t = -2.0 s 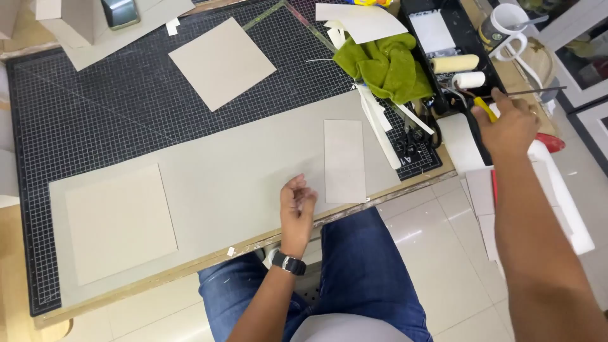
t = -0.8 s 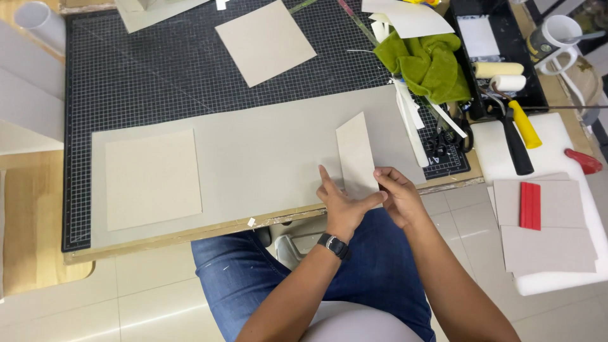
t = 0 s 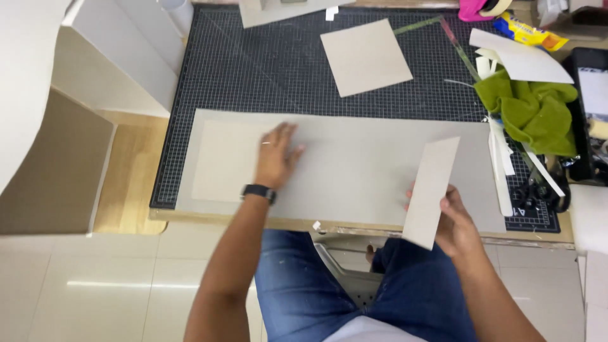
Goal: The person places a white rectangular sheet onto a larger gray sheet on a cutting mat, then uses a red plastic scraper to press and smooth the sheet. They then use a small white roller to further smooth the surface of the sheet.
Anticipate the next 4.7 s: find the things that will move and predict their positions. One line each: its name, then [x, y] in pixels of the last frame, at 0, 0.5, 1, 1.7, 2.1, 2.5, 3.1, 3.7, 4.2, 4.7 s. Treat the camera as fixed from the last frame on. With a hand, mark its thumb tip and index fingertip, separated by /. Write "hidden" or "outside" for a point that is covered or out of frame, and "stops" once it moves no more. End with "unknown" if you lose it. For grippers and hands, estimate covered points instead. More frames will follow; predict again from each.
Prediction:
narrow white rectangular board: [431, 193] [375, 192] [314, 165] [308, 167] stops
large gray sheet: [342, 172] [331, 155] [340, 157] stops
square off-white board: [237, 162] [242, 185] [255, 196] stops
left hand: [302, 147]/[295, 124] [263, 155]/[238, 135] [278, 164]/[284, 157] stops
right hand: [440, 197]/[438, 189] [376, 201]/[382, 180] [304, 187]/[319, 158] [298, 186]/[311, 158] stops

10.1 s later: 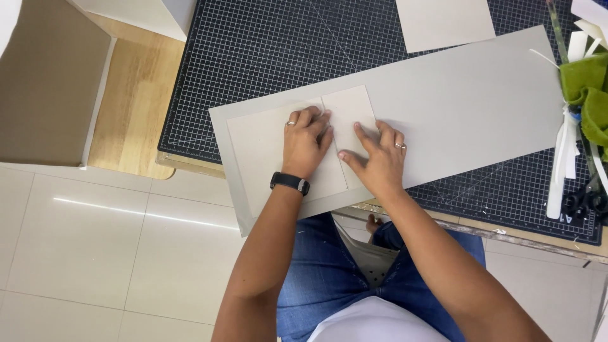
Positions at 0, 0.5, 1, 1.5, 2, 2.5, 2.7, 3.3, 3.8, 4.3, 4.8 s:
left hand: [329, 130]/[329, 114] [334, 137]/[331, 118] [334, 137]/[332, 118] [334, 137]/[332, 118] [335, 139]/[332, 118] [335, 139]/[332, 118] [335, 139]/[332, 119] [335, 139]/[338, 111] [334, 140]/[337, 112] [337, 140]/[337, 119] [350, 174]/[340, 135]
right hand: [342, 156]/[357, 127] [350, 172]/[361, 145] [350, 173]/[361, 146] [350, 172]/[360, 147] [349, 173]/[360, 147] [349, 173]/[361, 147] [350, 173]/[361, 147] [350, 173]/[361, 147] [363, 189]/[354, 182] [365, 193]/[352, 187] [376, 177]/[386, 161]

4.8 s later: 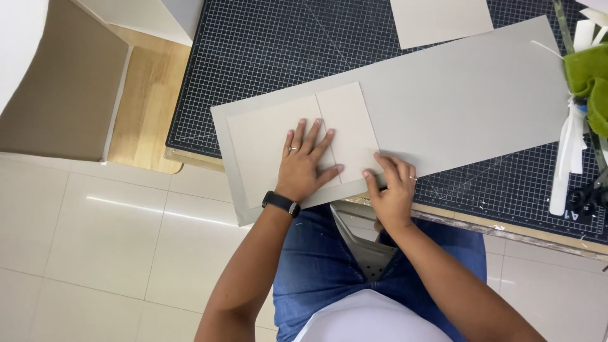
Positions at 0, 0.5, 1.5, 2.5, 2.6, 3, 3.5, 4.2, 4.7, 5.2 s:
large gray sheet: [386, 121] [386, 121] [384, 125] [360, 86] [397, 81] [365, 101] [400, 107] [398, 116] stops
red plastic scraper: hidden hidden outside outside outside outside outside [346, 150] [341, 90] [344, 131]
left hand: [342, 169]/[333, 131] [343, 170]/[333, 132] [325, 203]/[343, 174] [277, 66]/[291, 67] [276, 56]/[269, 63] [287, 78]/[283, 73] [322, 127]/[317, 99] [313, 118]/[307, 93] [317, 119]/[314, 95] [321, 120]/[318, 97]
right hand: [366, 172]/[375, 156] [363, 172]/[370, 157] [345, 135]/[341, 117] outside outside unknown

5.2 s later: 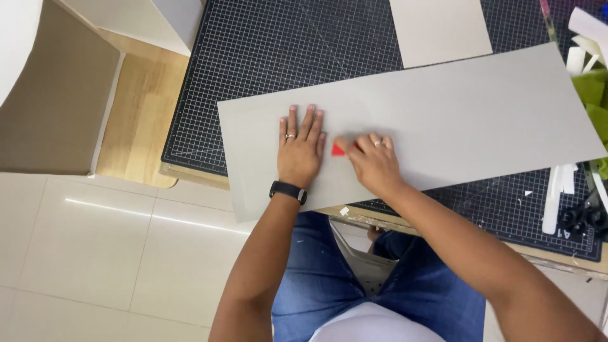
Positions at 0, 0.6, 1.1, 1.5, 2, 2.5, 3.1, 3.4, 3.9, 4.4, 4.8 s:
red plastic scraper: [348, 147] [363, 97] [364, 139] [371, 154] [357, 154] [358, 186] [383, 180] [360, 116] [340, 133] [337, 100] [350, 165]
left hand: [323, 134]/[321, 111] [336, 139]/[331, 112] [338, 139]/[334, 113] [339, 138]/[335, 113] [337, 141]/[334, 116] [336, 141]/[334, 116] [335, 142]/[328, 115] [336, 144]/[329, 118] [323, 160]/[328, 141] [322, 159]/[325, 141] [321, 155]/[318, 135]
right hand: [349, 158]/[338, 147] [362, 103]/[356, 96] [366, 143]/[359, 135] [372, 157]/[361, 148] [354, 162]/[347, 151] [362, 191]/[349, 182] [385, 184]/[379, 174] [357, 119]/[353, 111] [340, 135]/[333, 125] [334, 106]/[330, 92] [349, 169]/[342, 157]

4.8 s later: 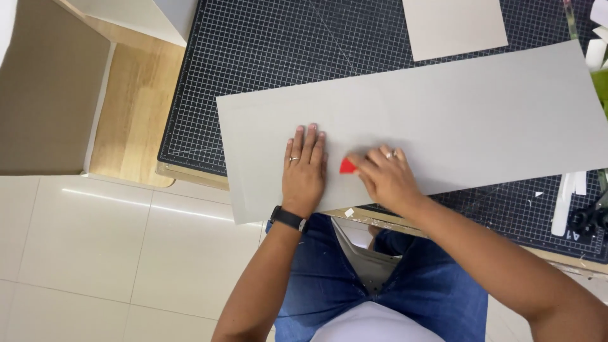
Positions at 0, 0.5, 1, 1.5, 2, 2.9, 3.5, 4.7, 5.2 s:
large gray sheet: [409, 131] [421, 135] stops
red plastic scraper: [357, 164] [366, 152] [373, 76] [390, 75] [353, 79] [373, 86] [357, 102] [369, 130] [363, 100]
left hand: [326, 153]/[323, 132] [339, 140]/[335, 118] [357, 134]/[353, 110] [366, 140]/[364, 113] [366, 141]/[364, 114] [341, 133]/[338, 110] [342, 132]/[339, 111] [345, 137]/[345, 113] [344, 135]/[346, 112]
right hand: [356, 168]/[348, 156] [363, 157]/[361, 149] [370, 81]/[368, 65] [386, 80]/[384, 69] [351, 84]/[345, 73] [366, 89]/[377, 86] [351, 99]/[364, 102] [364, 131]/[377, 133] [366, 96]/[376, 100]

